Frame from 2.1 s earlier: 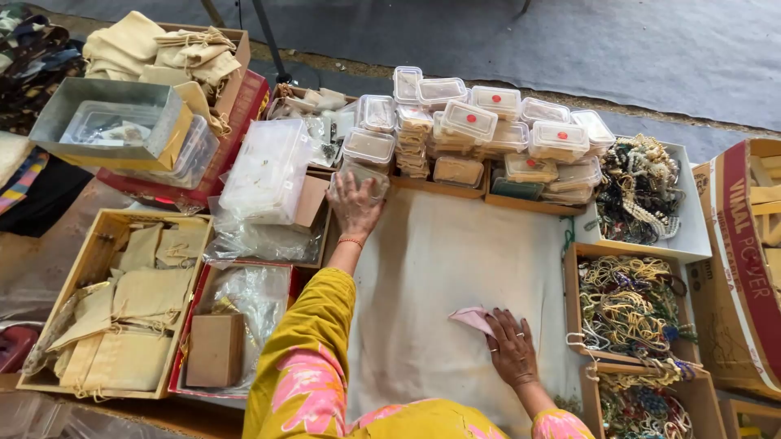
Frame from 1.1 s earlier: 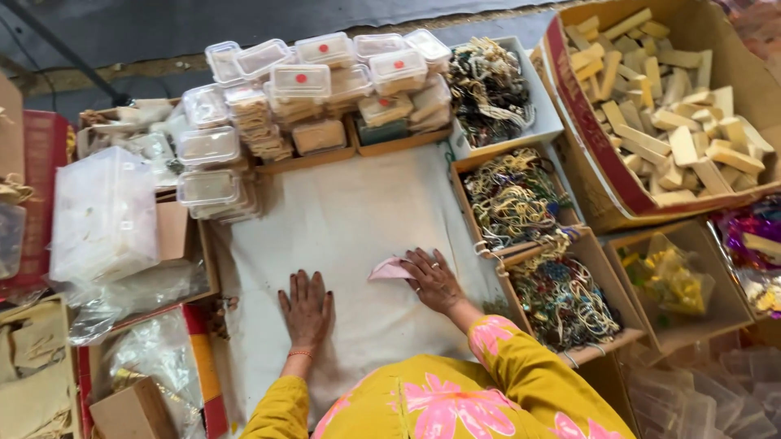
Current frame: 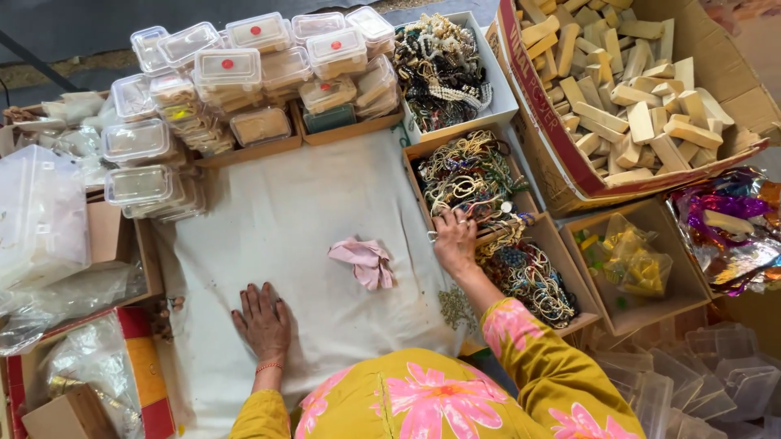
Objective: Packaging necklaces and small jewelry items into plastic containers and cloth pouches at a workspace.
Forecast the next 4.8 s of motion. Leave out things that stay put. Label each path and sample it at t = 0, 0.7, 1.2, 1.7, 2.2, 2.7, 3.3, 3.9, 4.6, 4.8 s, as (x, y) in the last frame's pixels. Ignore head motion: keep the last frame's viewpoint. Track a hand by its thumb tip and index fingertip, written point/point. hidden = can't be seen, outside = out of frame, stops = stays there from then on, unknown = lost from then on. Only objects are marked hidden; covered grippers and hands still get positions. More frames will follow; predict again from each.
blue beaded necklace: hidden hidden hidden hidden hidden hidden hidden (501, 273) (311, 314) (312, 310)
bundle of black cords: hidden hidden hidden hidden (481, 189) (547, 164) (442, 185) stops
bundle of cream and blue cords: (512, 224) (519, 226) (515, 186) (494, 191) (486, 207) stops
left hand: (279, 302)/(265, 282) (282, 302)/(267, 283) (282, 301)/(267, 283) (284, 302)/(269, 283) (284, 303)/(268, 284) (284, 305)/(269, 286) (278, 307)/(263, 287) (269, 316)/(255, 294) (308, 329)/(314, 294) (294, 323)/(304, 307)
right hand: (438, 231)/(437, 218) (465, 222)/(479, 192) (524, 178)/(530, 173) (473, 204)/(472, 192) (503, 185)/(511, 182) (581, 155)/(585, 155) (507, 219)/(512, 218) (505, 274)/(505, 266) (339, 311)/(314, 291) (337, 304)/(318, 290)

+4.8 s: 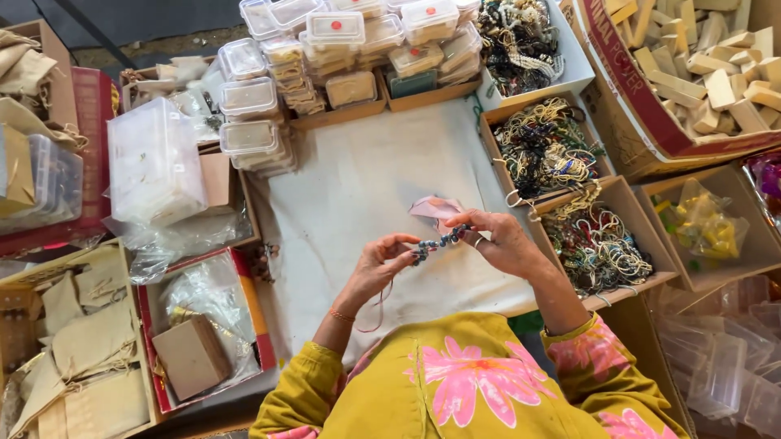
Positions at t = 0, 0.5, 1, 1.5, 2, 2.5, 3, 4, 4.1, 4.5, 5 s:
pink cloth: (437, 211) (437, 211) (437, 211) (437, 211) (437, 211) (437, 211) (437, 211) (426, 219) (426, 218) (429, 220) (338, 259)
white beaded necklace: hidden hidden hidden (575, 214) (480, 225) (432, 236) (388, 214) (375, 222) (375, 222) (375, 226) (372, 228)
blue beaded necklace: (439, 241) (625, 192) (609, 224) (598, 246) stops
left hand: (413, 257)/(421, 244) (364, 259)/(365, 250) (345, 269)/(348, 262) (343, 270)/(346, 263) (426, 250)/(420, 212) (379, 249)/(384, 248) (346, 217)/(346, 210) (371, 281)/(362, 262) (370, 284)/(362, 265) (359, 267)/(352, 263) (347, 273)/(342, 267)
right hand: (463, 237)/(449, 222) (647, 189)/(648, 175) (559, 229)/(559, 227) (592, 202)/(590, 200) (497, 229)/(479, 216) (492, 213)/(482, 213) (453, 185)/(449, 169) (436, 249)/(431, 224) (437, 247)/(431, 223) (448, 229)/(439, 219) (356, 267)/(335, 256)

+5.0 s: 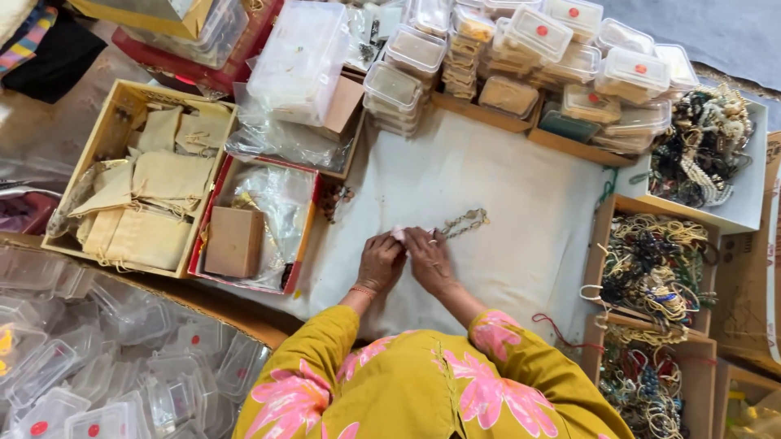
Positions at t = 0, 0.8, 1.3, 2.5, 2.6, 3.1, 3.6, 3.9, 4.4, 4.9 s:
pink cloth: (400, 234) (483, 248) (432, 236) (437, 223) (406, 243) (480, 204) (486, 223) (444, 225) (516, 231) (546, 248)
white beaded necklace: (451, 228) (446, 233) (455, 230) (440, 238) (457, 233) (443, 236) (442, 239) (434, 241) (454, 241) (444, 237)
left hand: (404, 253)/(403, 245) (403, 253)/(405, 234) (403, 250)/(400, 244) (406, 249)/(402, 243) (404, 251)/(402, 238) (405, 248)/(403, 243) (406, 247)/(403, 243) (407, 248)/(403, 240) (405, 250)/(404, 245) (401, 228)/(401, 225)
right hand: (416, 253)/(403, 232) (480, 261)/(483, 252) (421, 254)/(410, 236) (450, 236)/(441, 219) (428, 253)/(413, 237) (485, 209)/(485, 200) (501, 231)/(493, 217) (460, 236)/(449, 221) (531, 236)/(528, 220) (490, 241)/(483, 231)

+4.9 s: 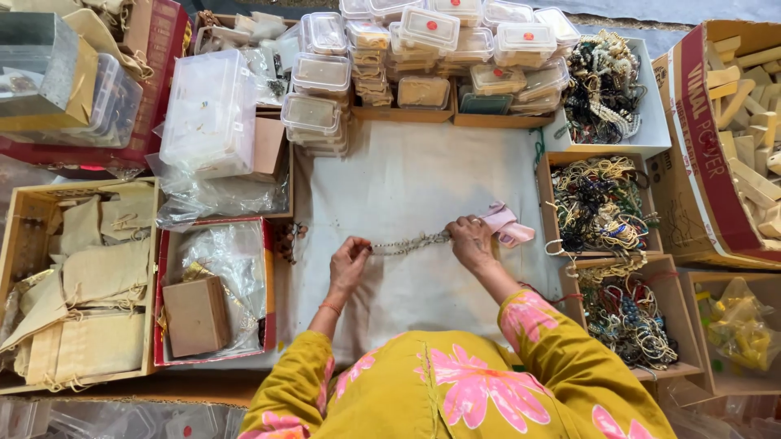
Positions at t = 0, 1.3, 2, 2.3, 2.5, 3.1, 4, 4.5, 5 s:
pink cloth: (506, 226) (437, 215) (418, 226) (470, 198) (405, 225) (447, 193) (396, 227) (471, 196) (439, 208)
white beaded necklace: (411, 244) (412, 231) (406, 237) (429, 223) (440, 217) (417, 229) (438, 220) (428, 225) (420, 228)
left hand: (368, 248)/(367, 245) (385, 259)/(385, 246) stops
right hand: (455, 234)/(446, 227) (448, 225)/(427, 211) (434, 236)/(409, 221) (472, 202)/(470, 191) (416, 238)/(395, 222) (455, 214)/(441, 191) (414, 244)/(389, 229) (475, 204)/(470, 190) (450, 224)/(436, 208)

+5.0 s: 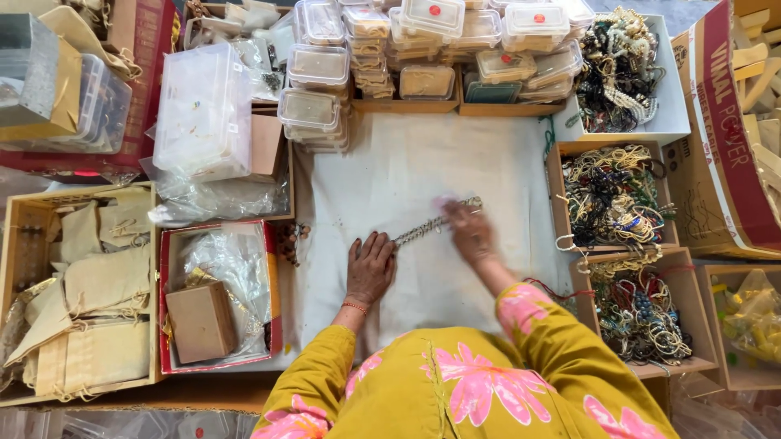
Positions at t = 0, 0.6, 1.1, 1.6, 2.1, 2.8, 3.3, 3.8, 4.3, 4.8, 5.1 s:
pink cloth: (447, 205) (416, 216) (430, 202) (477, 202) (417, 221) (420, 215) (397, 224) (470, 202) (449, 204) (400, 227) (462, 205)
white beaded necklace: (427, 227) (442, 219) (420, 233) (432, 227) (444, 222) (447, 221) (442, 222) (429, 228) (423, 230) (442, 221) (425, 230)
right hand: (458, 221)/(444, 205) (424, 240)/(407, 228) (448, 224)/(428, 202) (486, 214)/(473, 202) (424, 237)/(413, 225) (431, 241)/(416, 220) (416, 241)/(405, 223) (476, 212)/(478, 197) (466, 224)/(453, 211) (408, 251)/(394, 242) (479, 219)/(468, 204)

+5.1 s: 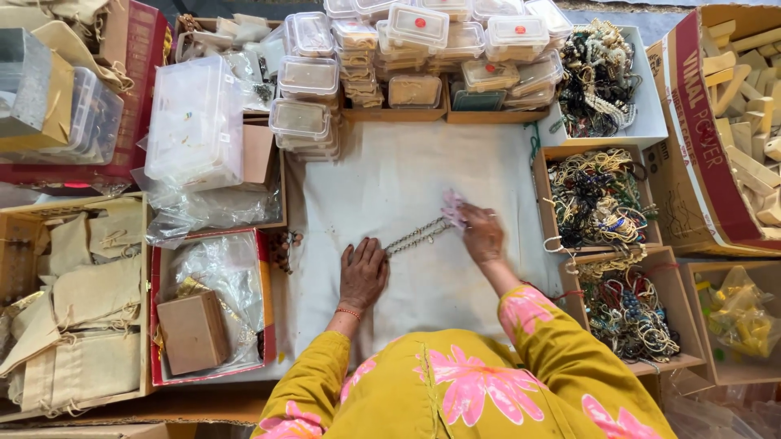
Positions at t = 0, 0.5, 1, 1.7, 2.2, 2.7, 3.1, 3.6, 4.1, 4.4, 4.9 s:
pink cloth: (454, 210) (490, 233) (490, 232) (406, 243) (445, 221) (455, 226) (401, 243) (471, 220) (413, 237) (467, 218) (428, 228)
white beaded necklace: (419, 235) (453, 222) (436, 242) (439, 243) (416, 251) (417, 251) (441, 240) (426, 247) (432, 244) (426, 248) (410, 253)
left hand: (384, 262)/(381, 251) (443, 237)/(437, 240) (392, 252)/(384, 249) (389, 264)/(388, 257) stops
right hand: (471, 223)/(460, 209) (499, 252)/(493, 235) (499, 253)/(494, 235) (418, 269)/(397, 256) (447, 231)/(438, 214) (470, 228)/(465, 219) (407, 271)/(390, 258) (482, 233)/(473, 220) (430, 259)/(412, 246) (471, 225)/(471, 214) (441, 244)/(431, 235)

